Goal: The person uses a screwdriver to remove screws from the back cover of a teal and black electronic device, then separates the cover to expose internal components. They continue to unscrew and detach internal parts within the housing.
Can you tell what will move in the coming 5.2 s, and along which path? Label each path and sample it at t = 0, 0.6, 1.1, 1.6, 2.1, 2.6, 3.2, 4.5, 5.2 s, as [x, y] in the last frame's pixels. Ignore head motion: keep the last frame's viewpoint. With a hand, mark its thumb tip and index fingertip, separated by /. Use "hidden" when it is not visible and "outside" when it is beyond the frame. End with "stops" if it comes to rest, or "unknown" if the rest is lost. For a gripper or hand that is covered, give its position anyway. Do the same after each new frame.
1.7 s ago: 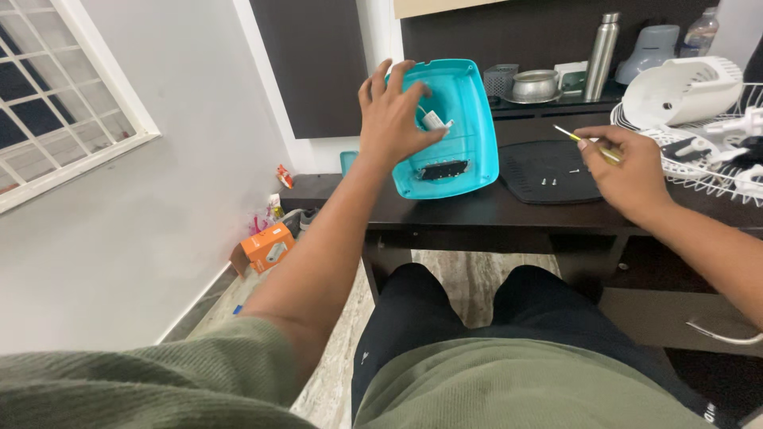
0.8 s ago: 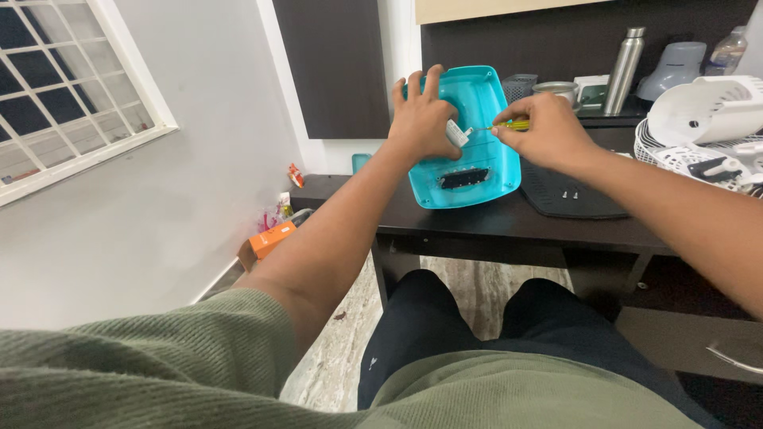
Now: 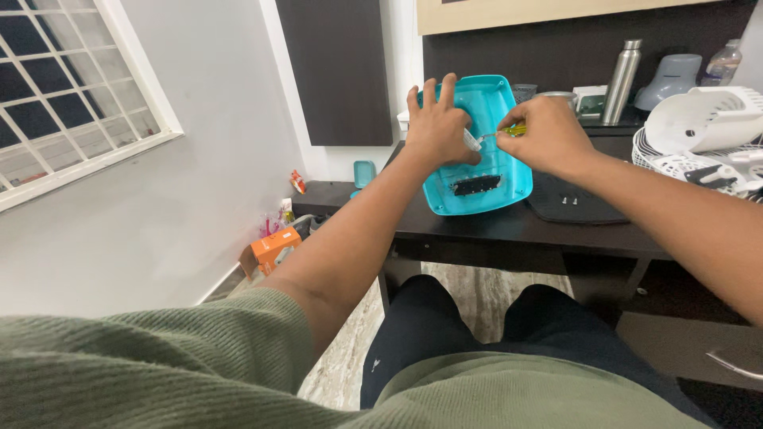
yellow-handled screwdriver: [507, 131] [508, 133] [491, 137] [488, 138] [489, 137] [495, 130] [499, 130] stops
right hand: [501, 139]/[506, 127] [501, 140]/[507, 131] [493, 143]/[499, 137] [502, 147]/[498, 143] [496, 134]/[519, 137] [496, 142]/[496, 128] [496, 141]/[505, 130] [499, 140]/[499, 125] [498, 137]/[507, 130]

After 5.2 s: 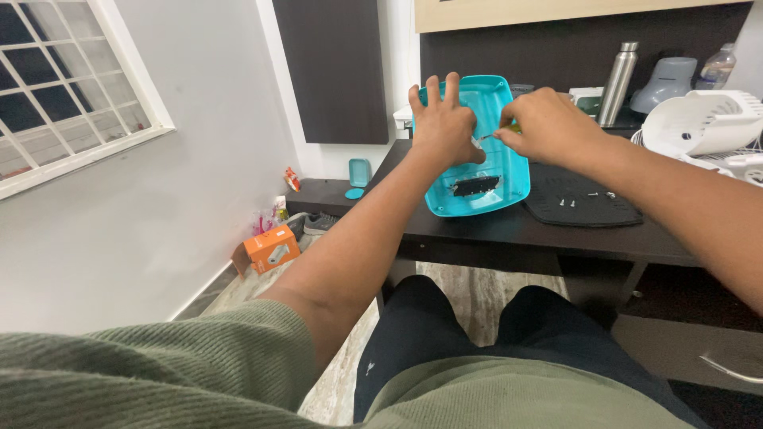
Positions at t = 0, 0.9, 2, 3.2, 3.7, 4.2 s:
left hand: [474, 163]/[466, 140] [475, 163]/[467, 140] [473, 149]/[475, 137] [484, 154]/[479, 135] stops

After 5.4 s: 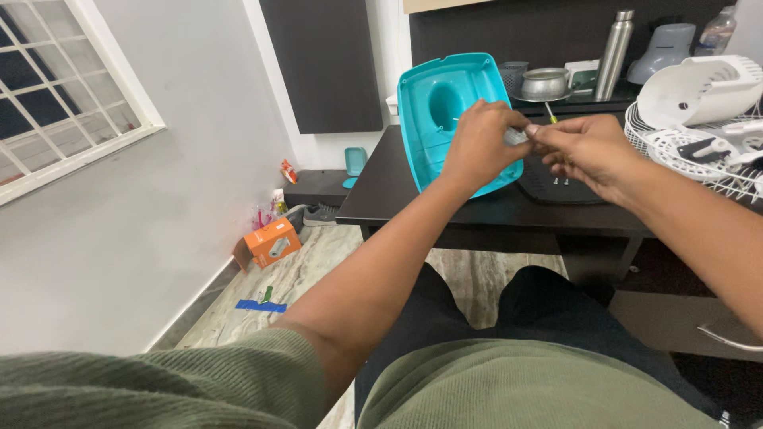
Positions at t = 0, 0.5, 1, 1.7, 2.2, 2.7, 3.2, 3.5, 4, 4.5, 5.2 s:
yellow-handled screwdriver: [552, 117] [552, 119] [556, 117] [541, 110] [601, 153] [598, 158] [593, 157] [603, 150] [516, 147] [507, 143] [513, 133]
white cylindrical capacitor: [515, 136] [525, 142] [533, 146] [539, 153] [474, 126] [469, 130] [478, 148] [475, 147] [484, 155] [481, 161] [479, 171]
black switch block: [470, 168] [470, 168] [470, 168] [470, 168] [470, 168] [470, 168] [470, 168] [476, 164] [482, 170] [479, 176] [470, 185]
left hand: [529, 147]/[525, 128] [535, 154]/[535, 133] [539, 159]/[531, 137] [545, 167]/[535, 148] [466, 130]/[475, 115] [462, 137]/[464, 122] [482, 165]/[468, 153] [468, 186]/[463, 162] [476, 184]/[470, 162] [475, 188]/[472, 167] [471, 202]/[466, 180]
right hand: [533, 133]/[534, 148] [536, 136]/[538, 140] [540, 138]/[543, 138] [551, 143]/[540, 132] [584, 185]/[584, 176] [582, 189]/[586, 180] [582, 189]/[584, 180] [581, 180]/[588, 175] [509, 190]/[503, 163] [499, 187]/[493, 161] [511, 165]/[496, 149]

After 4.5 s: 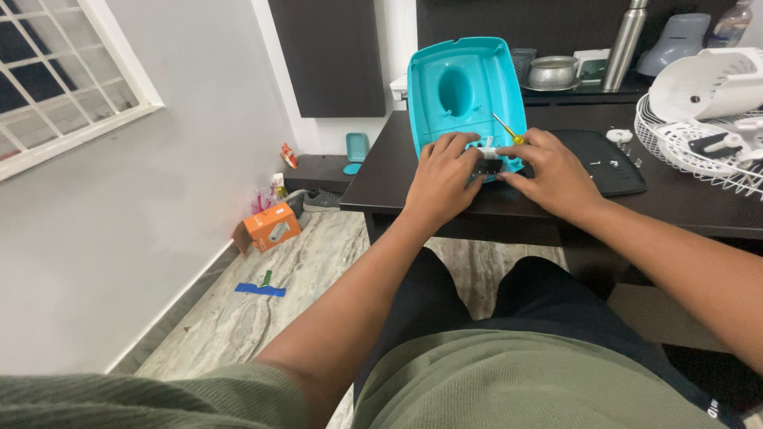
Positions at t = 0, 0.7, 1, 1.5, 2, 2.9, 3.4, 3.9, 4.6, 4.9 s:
teal plastic fan base housing: [467, 111] [472, 112] [472, 112] [472, 112] [472, 112] [472, 112] [472, 112] [472, 112] [481, 108] [483, 108]
yellow-handled screwdriver: [514, 135] [520, 124] [496, 122] [495, 124] [529, 60] [503, 67] [487, 150] [516, 128] stops
white cylindrical capacitor: [486, 153] [483, 163] [485, 162] [485, 153] [505, 91] [470, 104] [477, 101] stops
black switch block: [484, 168] [475, 177] [471, 177] [468, 176] [470, 180] [470, 178] [470, 178] [485, 154] stops
left hand: [479, 180]/[477, 158] [474, 194]/[470, 172] [473, 193]/[468, 168] [472, 193]/[467, 169] [473, 195]/[469, 171] [475, 195]/[468, 174] [478, 190]/[468, 166] [434, 122]/[404, 115] [453, 130]/[453, 131] [453, 128]/[452, 131]
right hand: [504, 179]/[498, 152] [517, 157]/[502, 140] [498, 163]/[489, 142] [488, 164]/[484, 144] [503, 103]/[505, 81] [488, 111]/[484, 88] [486, 191]/[478, 167] [499, 168]/[495, 145] stops

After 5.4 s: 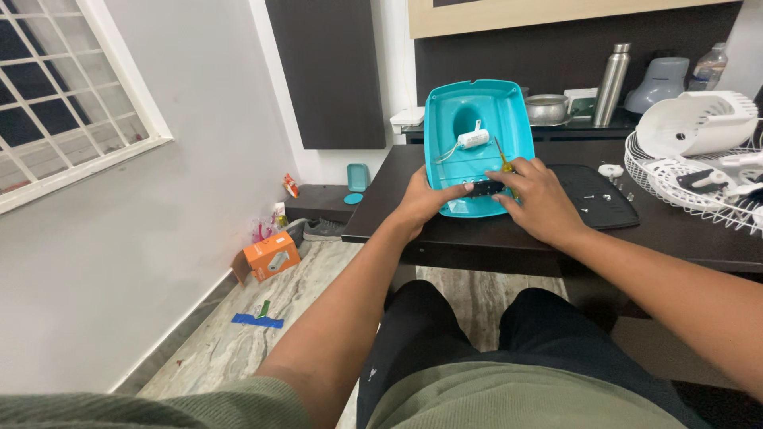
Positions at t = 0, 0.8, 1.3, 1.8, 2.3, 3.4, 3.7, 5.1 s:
yellow-handled screwdriver: [505, 164] [526, 163] [512, 164] [510, 167] [509, 167] [492, 171] [491, 171] [521, 163]
left hand: [471, 189]/[455, 169] [470, 208]/[449, 164] [465, 209]/[446, 161] [453, 188]/[446, 164] [454, 192]/[448, 169] [460, 181]/[454, 172] [471, 203]/[458, 175] [466, 190]/[446, 174]
right hand: [495, 200]/[487, 173] [506, 197]/[508, 181] [499, 206]/[497, 174] [502, 201]/[496, 182] [501, 199]/[494, 183] [485, 207]/[479, 183] [485, 206]/[479, 183] [501, 199]/[511, 188]

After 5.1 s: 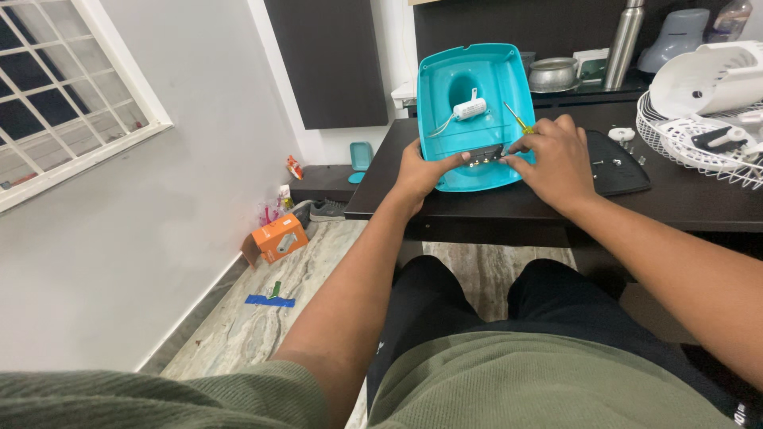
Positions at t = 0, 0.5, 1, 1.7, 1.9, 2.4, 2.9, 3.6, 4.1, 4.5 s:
yellow-handled screwdriver: [525, 126] [520, 127] [522, 126] [518, 129] [518, 130] [517, 129] [611, 107] [601, 158] [530, 124] [520, 132]
small silver screw: [594, 176] [594, 176] [594, 176] [594, 176] [594, 176] [594, 176] [594, 176] [587, 175] [507, 139] [497, 151]
left hand: [468, 158]/[447, 142] [470, 161]/[449, 144] [471, 171]/[449, 147] [471, 146]/[439, 126] [473, 158]/[426, 123] [471, 158]/[431, 128] [468, 160]/[429, 129] stops
right hand: [504, 165]/[514, 154] [503, 165]/[506, 146] [505, 163]/[507, 149] [503, 165]/[503, 149] [502, 164]/[503, 147] [509, 161]/[500, 142] [597, 129]/[586, 118] [590, 179]/[598, 170] [515, 143]/[517, 138] [506, 151]/[510, 146]

